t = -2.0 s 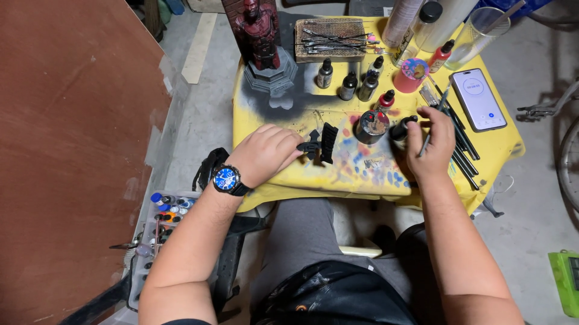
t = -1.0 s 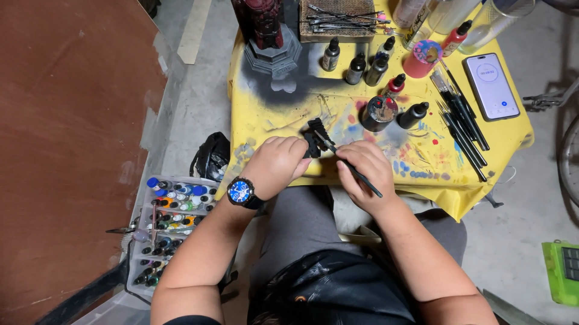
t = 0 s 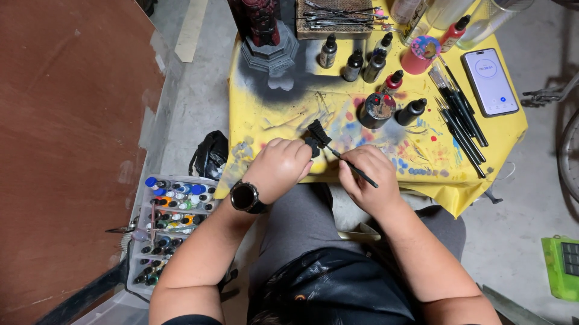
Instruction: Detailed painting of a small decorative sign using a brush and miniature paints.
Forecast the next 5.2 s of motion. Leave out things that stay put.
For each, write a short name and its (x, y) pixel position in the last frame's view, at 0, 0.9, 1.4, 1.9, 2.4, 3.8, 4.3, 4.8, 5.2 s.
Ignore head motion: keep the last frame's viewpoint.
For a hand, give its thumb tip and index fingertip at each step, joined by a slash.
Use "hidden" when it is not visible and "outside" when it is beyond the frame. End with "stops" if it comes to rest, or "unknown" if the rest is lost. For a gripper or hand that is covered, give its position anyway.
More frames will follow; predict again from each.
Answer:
thin dark-handled paintbrush: (350, 165) (348, 164) (350, 164) (352, 164) (350, 168) (375, 157) (375, 165) (370, 164) (400, 155)
left hand: (311, 159)/(304, 158) (310, 158)/(303, 161) (310, 160)/(302, 159) (307, 160)/(296, 157) (304, 158)/(295, 150) (288, 150)/(287, 134) (287, 150)/(289, 139) (288, 150)/(290, 140) (286, 135)/(294, 128)
right hand: (342, 160)/(341, 158) (337, 159)/(337, 158) (341, 160)/(340, 159) (341, 160)/(341, 157) (340, 163)/(337, 162) (370, 149)/(367, 150) (367, 160)/(367, 160) (363, 159)/(362, 159) (391, 148)/(388, 149)

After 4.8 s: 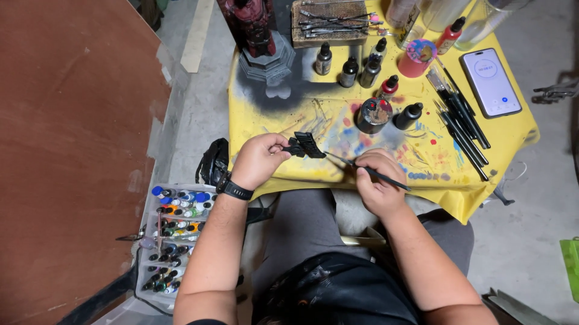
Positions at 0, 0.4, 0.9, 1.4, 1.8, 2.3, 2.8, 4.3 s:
thin dark-handled paintbrush: (365, 170) (394, 160) (362, 165) (357, 165) (364, 156) (370, 138) (372, 136) (343, 159)
left hand: (285, 158)/(287, 148) (281, 143)/(288, 136) (282, 133)/(288, 130) (283, 134)/(290, 130) (286, 135)/(293, 132) (297, 142)/(304, 140) (298, 143)/(305, 140) (299, 135)/(302, 132)
right hand: (358, 165)/(358, 165) (385, 154)/(383, 154) (356, 159)/(356, 157) (347, 158)/(346, 158) (355, 149)/(353, 148) (366, 134)/(362, 138) (370, 129)/(366, 136) (329, 154)/(330, 157)

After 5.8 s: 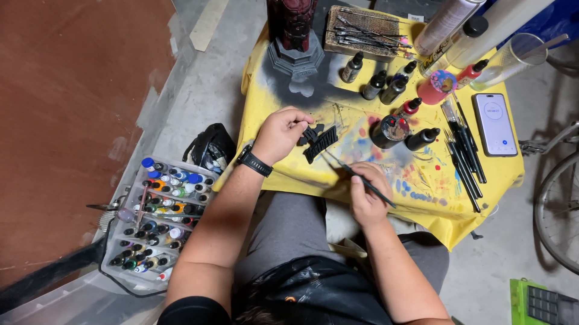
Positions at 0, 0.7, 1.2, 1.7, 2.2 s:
thin dark-handled paintbrush: (359, 178) (348, 188) (345, 186) (345, 184) (336, 194)
right hand: (355, 172)/(353, 169) (341, 182)/(339, 178) (337, 180)/(333, 178) (337, 179)/(334, 177) (324, 188)/(322, 184)

